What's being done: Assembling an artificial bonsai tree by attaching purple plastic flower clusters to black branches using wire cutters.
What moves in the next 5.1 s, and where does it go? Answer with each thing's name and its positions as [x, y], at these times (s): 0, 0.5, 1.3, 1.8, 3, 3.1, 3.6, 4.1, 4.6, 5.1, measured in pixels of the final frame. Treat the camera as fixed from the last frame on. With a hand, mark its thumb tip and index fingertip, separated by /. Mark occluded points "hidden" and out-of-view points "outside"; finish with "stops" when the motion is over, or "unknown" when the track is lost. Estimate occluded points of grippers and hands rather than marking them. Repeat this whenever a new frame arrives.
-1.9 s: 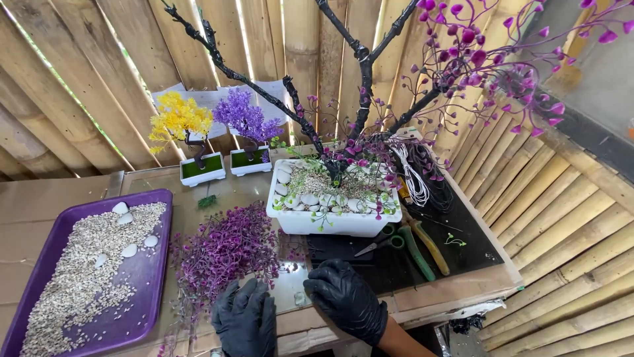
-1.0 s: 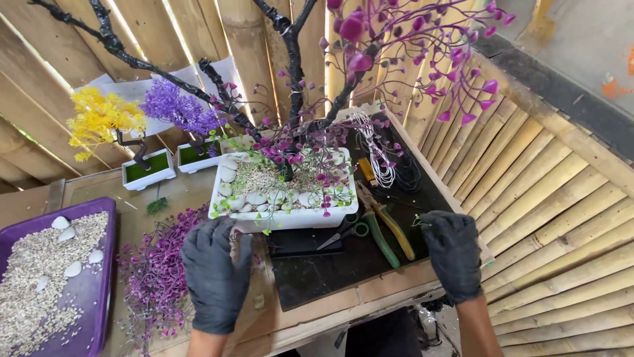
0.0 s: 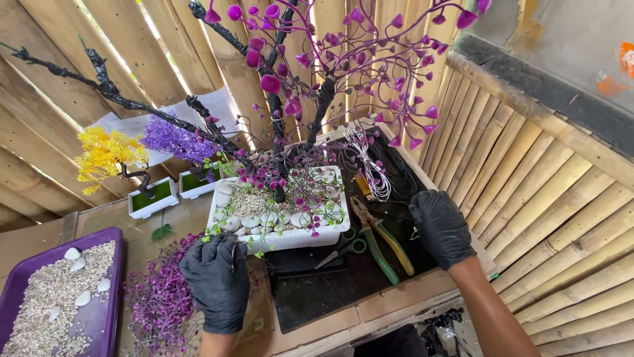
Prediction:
left hand: [240, 243]/[233, 240] [240, 245]/[232, 236] [242, 245]/[231, 233] [242, 243]/[235, 231] [281, 154]/[268, 112] [280, 141]/[264, 101] [260, 106]/[267, 94] [308, 127]/[299, 94] [321, 124]/[306, 92] [321, 121]/[303, 105]
right hand: [418, 206]/[414, 211] [387, 239]/[392, 218] [383, 188]/[358, 181] [358, 175]/[346, 166] [385, 137]/[387, 126] [383, 129]/[390, 108] [367, 108]/[375, 113] [323, 109]/[332, 107] [326, 121]/[329, 119] [328, 127]/[350, 113]

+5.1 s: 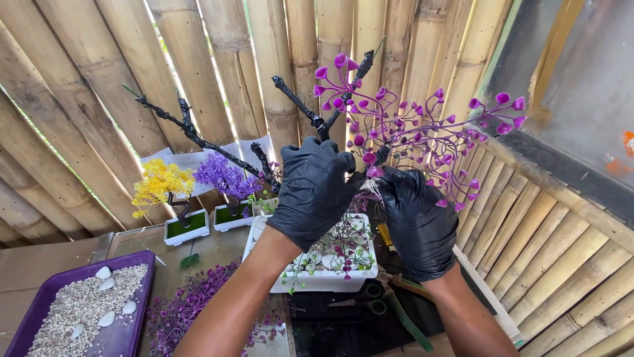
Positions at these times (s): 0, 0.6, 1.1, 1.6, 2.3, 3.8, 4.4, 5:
left hand: [368, 178]/[354, 164] [352, 174]/[346, 159] [354, 178]/[352, 157] [371, 174]/[358, 157] [378, 169]/[355, 148] [351, 177]/[350, 173] [371, 186]/[361, 167] [370, 177]/[361, 159]
right hand: [375, 185]/[395, 175] [395, 183]/[401, 173] [398, 168]/[402, 164] [395, 172]/[400, 162] [401, 175]/[403, 166] [388, 184]/[390, 176] [391, 184]/[397, 175] [387, 183]/[398, 173]

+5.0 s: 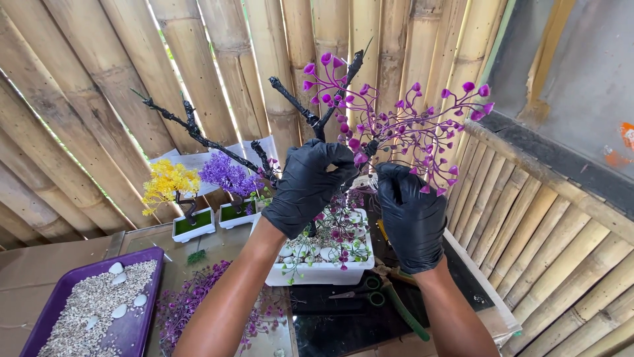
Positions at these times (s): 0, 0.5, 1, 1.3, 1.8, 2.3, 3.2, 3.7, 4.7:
left hand: [361, 169]/[352, 152] [353, 167]/[350, 155] [357, 166]/[353, 154] [358, 169]/[353, 154] [372, 174]/[358, 156] [374, 169]/[346, 153] [360, 173]/[346, 156] [364, 175]/[350, 160] [353, 169]/[349, 160]
right hand: [375, 173]/[386, 164] [379, 177]/[391, 171] [371, 178]/[386, 170] [378, 180]/[386, 173] [379, 181]/[383, 171] [362, 187]/[377, 170] [364, 182]/[368, 174] [361, 186]/[362, 178] [360, 177]/[356, 168]

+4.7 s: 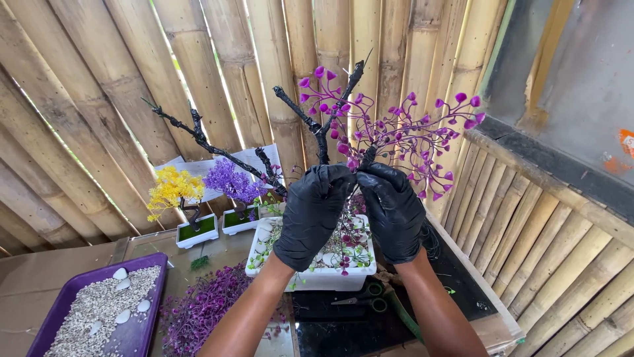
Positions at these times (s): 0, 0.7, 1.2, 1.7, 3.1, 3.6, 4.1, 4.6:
left hand: [355, 174]/[351, 165] [369, 179]/[352, 159] [371, 195]/[353, 170] [371, 186]/[353, 164] [355, 173]/[349, 171] [363, 191]/[351, 172] [359, 199]/[352, 174] [354, 199]/[352, 176]
right hand: [362, 181]/[358, 172] [367, 180]/[364, 175] [366, 180]/[369, 172] [365, 181]/[372, 172] [364, 177]/[372, 171] [362, 178]/[366, 169] stops

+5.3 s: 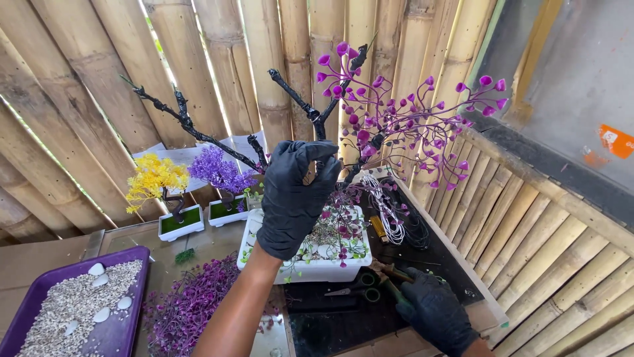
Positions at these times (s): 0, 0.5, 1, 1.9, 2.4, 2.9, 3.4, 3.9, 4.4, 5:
pliers with green and yellow handles: [392, 280] [407, 274] [464, 289] [402, 252] [387, 262] [375, 224] [381, 218] [385, 216] [387, 209] [390, 209]
left hand: [333, 159]/[329, 149] [333, 156]/[333, 164] [336, 155]/[325, 172] [342, 162]/[336, 169] [337, 161]/[331, 171] [340, 163]/[330, 170] [342, 165]/[335, 167] [339, 165]/[339, 156] [337, 163]/[337, 156] [341, 164]/[346, 153]
right hand: [397, 303]/[400, 294] [420, 293]/[420, 277] [495, 327]/[471, 312] [410, 300]/[404, 278] [391, 313]/[382, 267] [374, 278]/[374, 242] [378, 275]/[382, 236] [383, 269]/[393, 229] [389, 263]/[398, 228] [393, 261]/[404, 228]

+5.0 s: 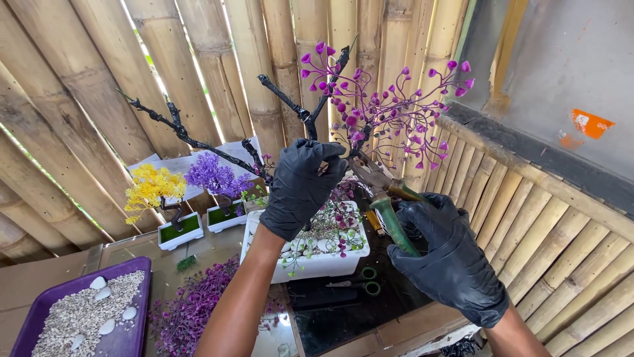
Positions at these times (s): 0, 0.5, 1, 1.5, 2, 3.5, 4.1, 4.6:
pliers with green and yellow handles: [386, 194] [385, 195] [387, 194] [385, 196] [388, 194] [403, 207] [403, 302] [394, 283]
left hand: [338, 159]/[341, 148] [337, 156]/[342, 151] [339, 153]/[344, 153] [338, 155]/[340, 154] [336, 156]/[340, 147] [332, 153]/[334, 148] [317, 144]/[313, 138] [328, 159]/[332, 153]
right hand: [393, 245]/[400, 213] [388, 247]/[393, 213] [393, 242]/[395, 212] [387, 248]/[393, 208] [391, 242]/[395, 206] [406, 259]/[410, 223] [419, 314]/[413, 311] [418, 301]/[401, 291]

